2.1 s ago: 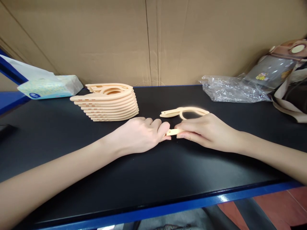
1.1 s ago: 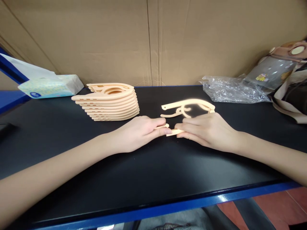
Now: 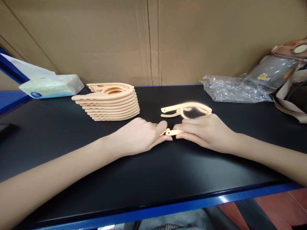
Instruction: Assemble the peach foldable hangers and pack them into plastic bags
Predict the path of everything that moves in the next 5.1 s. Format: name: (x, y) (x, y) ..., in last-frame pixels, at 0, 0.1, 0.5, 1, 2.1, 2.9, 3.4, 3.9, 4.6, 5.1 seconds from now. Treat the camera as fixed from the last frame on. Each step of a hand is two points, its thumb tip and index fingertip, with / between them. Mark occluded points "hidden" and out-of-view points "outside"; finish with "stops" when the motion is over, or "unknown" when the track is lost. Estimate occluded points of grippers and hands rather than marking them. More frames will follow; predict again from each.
peach foldable hanger: (192, 112) (192, 113) (190, 115) (192, 112) (193, 111) (192, 115) (192, 113) (192, 114) (183, 121) (186, 124)
small peach hanger clip: (164, 133) (164, 133) (163, 134) (163, 135) (163, 133) (163, 134) (163, 136) hidden hidden (129, 123)
left hand: (170, 138)/(156, 136) (170, 138)/(156, 136) (170, 136)/(155, 134) (169, 140)/(155, 137) (167, 138)/(155, 136) (171, 135)/(157, 133) (171, 139)/(158, 136) (174, 146)/(159, 140) (169, 132)/(159, 134) (161, 136)/(163, 137)
right hand: (180, 134)/(175, 131) (180, 134)/(175, 131) (179, 136)/(176, 137) (179, 136)/(176, 134) (180, 136)/(174, 131) (180, 136)/(175, 135) (180, 135)/(174, 132) (180, 137)/(175, 135) (188, 121)/(184, 122) (187, 113)/(185, 119)

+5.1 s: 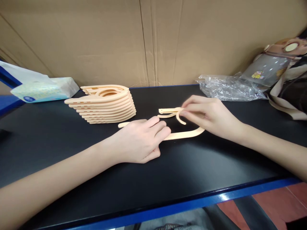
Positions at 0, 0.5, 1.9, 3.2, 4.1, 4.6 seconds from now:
peach foldable hanger: (182, 125) (183, 126) (182, 122) (175, 125) (159, 136) (148, 137)
small peach hanger clip: (125, 125) (166, 118) (177, 123) hidden (176, 112) (175, 113)
left hand: (157, 138)/(160, 138) (157, 128)/(176, 125) (166, 138)/(168, 135) (163, 128)/(159, 122) (158, 128)/(157, 121) (156, 122)/(159, 119)
right hand: (183, 114)/(181, 119) (187, 111)/(180, 112) (185, 112)/(177, 110) (179, 122)/(172, 123) (177, 140)/(167, 138) (179, 124)/(173, 118)

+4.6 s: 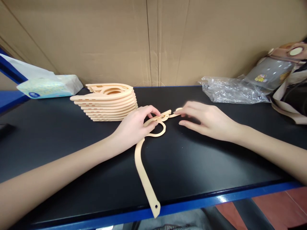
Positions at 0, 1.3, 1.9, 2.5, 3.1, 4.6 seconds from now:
peach foldable hanger: (150, 135) (144, 149) (150, 141) (157, 129) (165, 132) (164, 123)
small peach hanger clip: (177, 113) (188, 114) (182, 115) (178, 114) (184, 115) (183, 119)
left hand: (159, 121)/(161, 118) (139, 145)/(176, 137) (162, 130)/(168, 121) (161, 128)/(167, 123) (172, 142)/(168, 141) (167, 131)/(161, 135)
right hand: (181, 124)/(175, 118) (186, 113)/(188, 114) (189, 116)/(179, 117) (178, 131)/(177, 133) (181, 116)/(181, 116) (178, 124)/(182, 129)

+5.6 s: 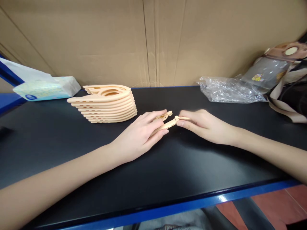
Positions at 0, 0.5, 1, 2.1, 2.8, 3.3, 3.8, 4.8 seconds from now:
peach foldable hanger: (165, 124) (167, 124) (167, 126) (169, 128) (169, 130) (169, 130) (160, 133) (160, 133)
small peach hanger clip: (183, 119) (185, 122) (184, 123) (183, 127) (186, 129) (187, 130) (190, 136) (180, 140)
left hand: (166, 131)/(167, 129) (166, 132)/(167, 132) (166, 134)/(166, 135) (167, 135)/(168, 137) (167, 137)/(166, 139) (166, 138)/(166, 139) (152, 127)/(163, 130) (156, 118)/(158, 115)
right hand: (177, 124)/(185, 129) (178, 125)/(190, 128) (178, 126)/(187, 130) (179, 129)/(188, 128) (180, 130)/(188, 131) (181, 130)/(188, 133) (189, 143)/(190, 144) (184, 162)/(187, 153)

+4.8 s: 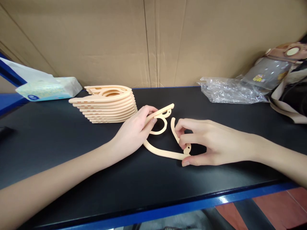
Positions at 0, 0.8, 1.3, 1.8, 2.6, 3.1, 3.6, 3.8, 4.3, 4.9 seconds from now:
peach foldable hanger: (161, 134) (162, 134) (165, 136) (172, 135) (180, 138) (174, 135) (172, 125) (171, 124) (171, 126) (170, 127)
small peach hanger clip: (181, 141) hidden hidden (179, 123) (174, 124) (164, 126) (161, 119) (160, 119) hidden hidden
left hand: (157, 118)/(159, 115) (161, 119)/(162, 117) (162, 128)/(163, 126) (159, 127)/(160, 126) (163, 139)/(171, 119) (173, 150)/(170, 117) (170, 139)/(170, 113) (168, 138)/(169, 112) (169, 141)/(170, 113) (166, 139)/(172, 113)
right hand: (185, 163)/(188, 154) (193, 153)/(182, 158) (189, 144)/(182, 150) (192, 124)/(183, 129) (180, 134)/(179, 128) (180, 147)/(170, 131) (182, 116)/(186, 122) (182, 118)/(189, 124) (181, 121)/(187, 127) (180, 124)/(188, 128)

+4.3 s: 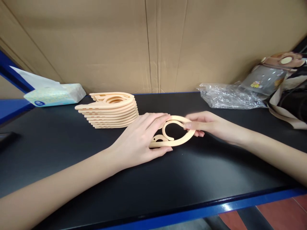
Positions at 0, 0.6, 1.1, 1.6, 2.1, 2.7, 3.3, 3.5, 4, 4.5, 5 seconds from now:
peach foldable hanger: (172, 132) (172, 133) (172, 133) (172, 132) (172, 133) (171, 133) (140, 97) (110, 83) (108, 93) (109, 95) (109, 96)
left hand: (170, 146)/(171, 119) (167, 144)/(173, 120) (168, 144)/(172, 120) (159, 139)/(170, 119) (159, 139)/(169, 119) (171, 148)/(170, 114) (145, 114)/(144, 83) (116, 96)/(116, 74) (113, 100)/(111, 84) (110, 102)/(112, 87) (111, 102)/(112, 88)
right hand: (182, 127)/(188, 133) (181, 130)/(189, 134) (181, 131)/(188, 134) (181, 131)/(190, 134) (180, 131)/(191, 134) (179, 131)/(187, 135) (187, 109)/(183, 125) (181, 120)/(180, 128) (180, 126)/(181, 130) stops

